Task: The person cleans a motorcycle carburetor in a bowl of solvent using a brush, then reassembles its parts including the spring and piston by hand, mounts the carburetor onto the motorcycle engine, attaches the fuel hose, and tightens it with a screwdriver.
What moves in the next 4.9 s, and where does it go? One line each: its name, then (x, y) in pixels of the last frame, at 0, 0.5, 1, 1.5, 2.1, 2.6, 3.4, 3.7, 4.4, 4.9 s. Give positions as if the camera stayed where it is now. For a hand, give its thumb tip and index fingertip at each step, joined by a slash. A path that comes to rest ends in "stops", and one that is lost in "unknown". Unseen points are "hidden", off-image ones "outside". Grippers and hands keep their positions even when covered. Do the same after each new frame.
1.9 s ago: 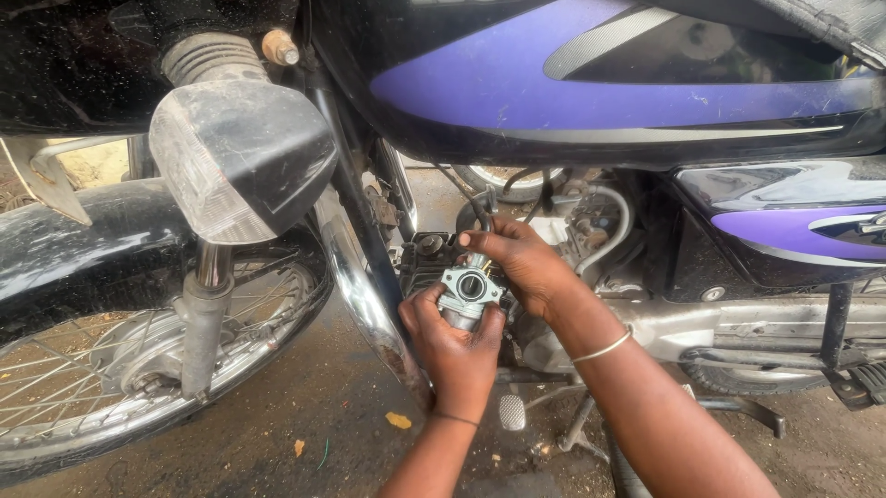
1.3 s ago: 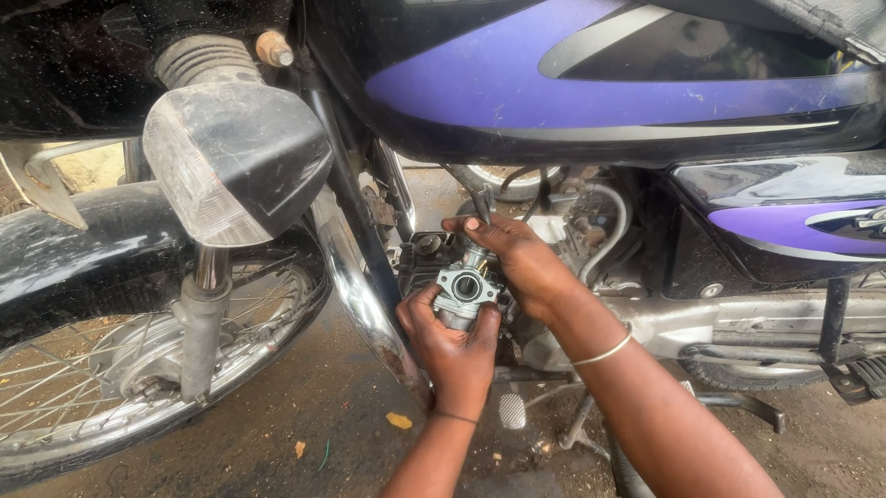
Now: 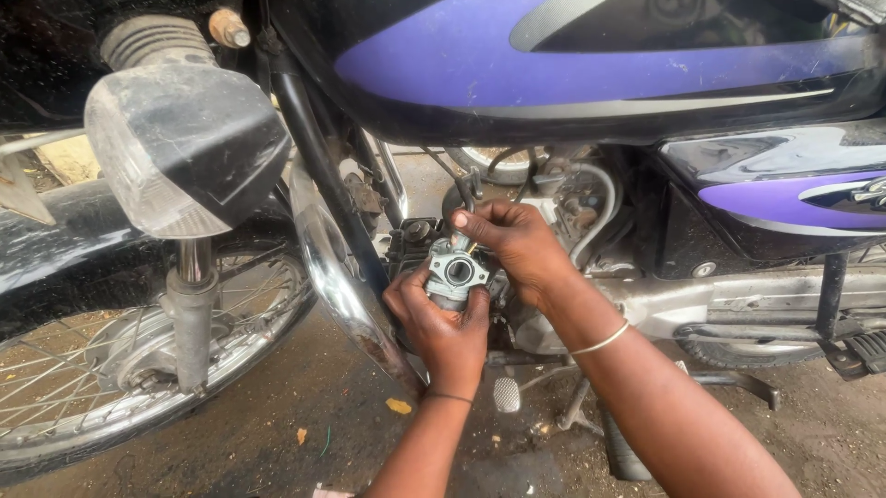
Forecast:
left hand: (478, 293)/(429, 266) (475, 290)/(425, 263) (471, 291)/(422, 267) (473, 291)/(423, 265) (480, 294)/(434, 266) (480, 288)/(432, 263) (482, 287)/(434, 264) (484, 288)/(436, 264) (480, 288)/(434, 269) (484, 283)/(453, 267)
right hand: (457, 219)/(465, 228) (472, 201)/(460, 221) (459, 224)/(470, 230) (450, 220)/(479, 226) (474, 198)/(480, 214) (491, 213)/(470, 194) (491, 253)/(464, 209) (492, 258)/(463, 212) (480, 244)/(459, 226) (484, 232)/(468, 227)

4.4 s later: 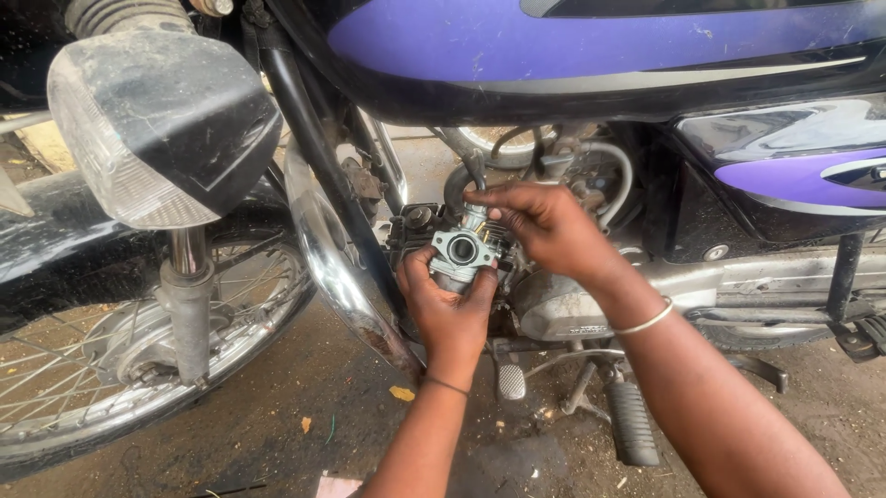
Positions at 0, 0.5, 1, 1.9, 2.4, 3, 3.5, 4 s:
left hand: (490, 268)/(441, 248) (495, 262)/(461, 246) (493, 257)/(456, 239) (489, 257)/(453, 243) (491, 260)/(443, 243) (490, 265)/(444, 242) (494, 261)/(447, 243) (496, 255)/(464, 244)
right hand: (490, 221)/(467, 202) (493, 208)/(477, 203) (490, 205)/(479, 195) (488, 206)/(465, 198) (469, 203)/(464, 197) (491, 205)/(466, 199) (456, 202)/(465, 207) (463, 197)/(465, 201)

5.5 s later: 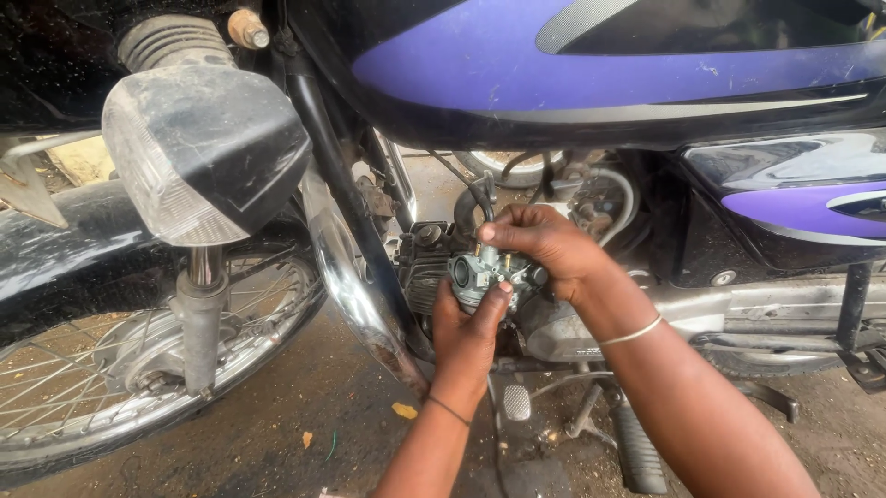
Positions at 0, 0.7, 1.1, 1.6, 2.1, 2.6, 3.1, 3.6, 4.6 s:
right hand: (486, 231)/(487, 233) (494, 226)/(473, 225) (485, 233)/(484, 232) (490, 231)/(481, 238) (489, 233)/(475, 237) (491, 228)/(467, 235) (482, 229)/(452, 234) (477, 237)/(462, 237) (470, 235)/(454, 242)

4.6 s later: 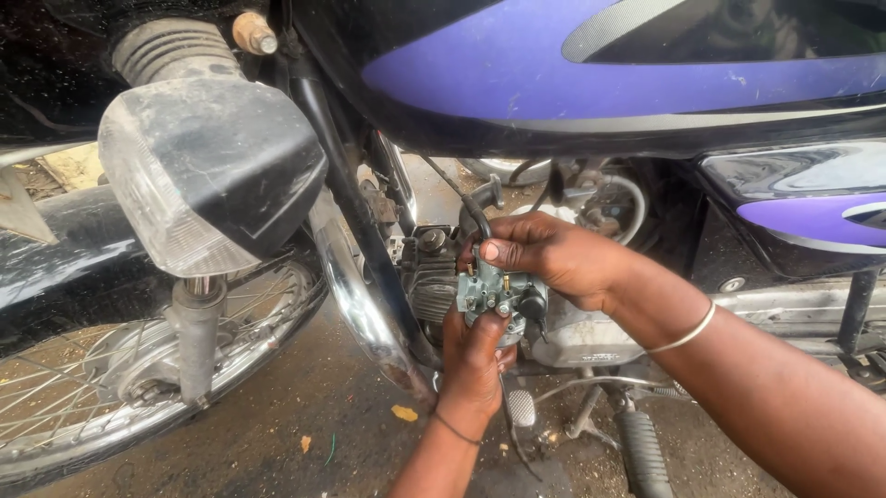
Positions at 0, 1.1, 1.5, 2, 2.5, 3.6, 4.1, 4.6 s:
silver metal carburetor: (500, 296) (493, 306) (494, 312) (491, 313) (494, 314) (497, 321) (511, 329) (517, 308)
black throttle cable with screw cap: (479, 217) hidden hidden hidden hidden (484, 242) (489, 260) (501, 250)
left hand: (498, 313)/(498, 293) (502, 326)/(491, 307) (510, 332)/(492, 306) (514, 333)/(494, 311) (516, 338)/(490, 312) (504, 338)/(490, 313) (495, 352)/(463, 288) (506, 274)/(513, 237)
right hand: (482, 254)/(463, 259) (487, 257)/(474, 248) (486, 264)/(478, 259) (493, 267)/(492, 255) (489, 270)/(489, 258) (565, 294)/(557, 266) (503, 384)/(533, 293) (499, 347)/(533, 275)

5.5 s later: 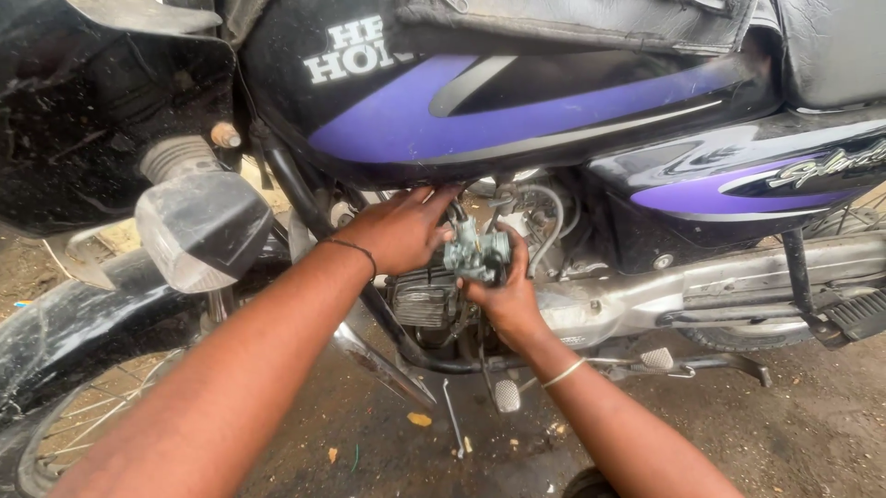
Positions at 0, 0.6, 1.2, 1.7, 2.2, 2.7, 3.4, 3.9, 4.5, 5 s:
silver metal carburetor: (478, 255) (487, 241) (487, 246) (482, 241) (478, 243) (481, 236) (486, 241) (479, 238) (457, 245) (441, 244)
black throttle cable with screw cap: (457, 208) hidden hidden hidden hidden hidden (455, 203) (457, 198) (439, 199) (427, 197)
left hand: (450, 233)/(449, 195) (470, 220)/(464, 173) (479, 181)/(473, 169) (462, 205)/(457, 207) (468, 192)/(457, 188) (469, 247)/(450, 210) (483, 267)/(456, 225) (476, 254)/(445, 237) (456, 244)/(428, 237) (436, 245)/(415, 239)
right hand: (459, 287)/(498, 226) (468, 258)/(524, 221) (463, 264)/(519, 218) (461, 262)/(512, 217) (464, 266)/(508, 222) (466, 263)/(501, 216) (479, 259)/(514, 220) (477, 263)/(516, 225) (489, 259)/(498, 227) (507, 201)/(495, 212)

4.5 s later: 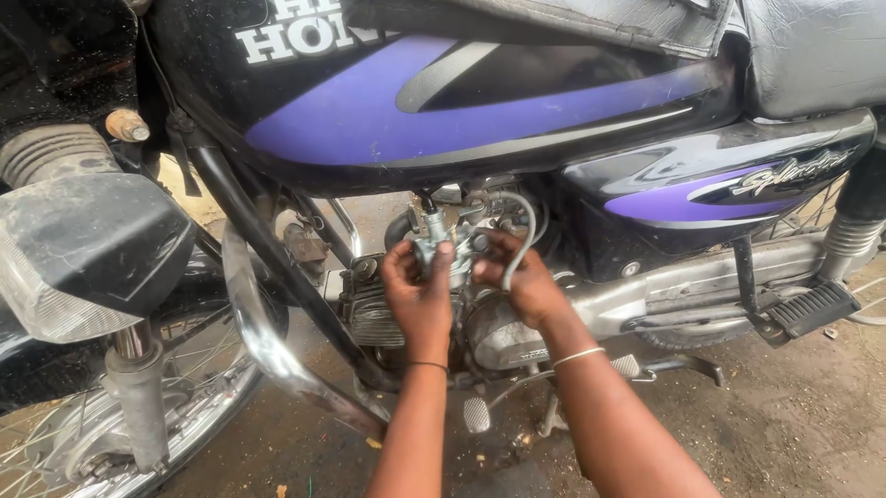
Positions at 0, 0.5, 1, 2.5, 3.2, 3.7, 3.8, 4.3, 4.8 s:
silver metal carburetor: (446, 252) (431, 252) (442, 245) (453, 233) (451, 238) (454, 236) (456, 235) (449, 238) (449, 238)
left hand: (448, 251)/(414, 244) (428, 254)/(401, 247) (440, 251)/(412, 240) (465, 252)/(429, 238) (482, 258)/(433, 236) (487, 253)/(436, 230) (488, 253)/(437, 231) (477, 258)/(425, 235) (459, 244)/(410, 224)
right hand: (481, 265)/(485, 231) (498, 204)/(480, 216) (513, 190)/(481, 193) (514, 213)/(489, 210) (512, 207)/(477, 204) (508, 206)/(475, 207) (508, 207)/(474, 207) (504, 211)/(472, 208) (509, 206)/(474, 204)

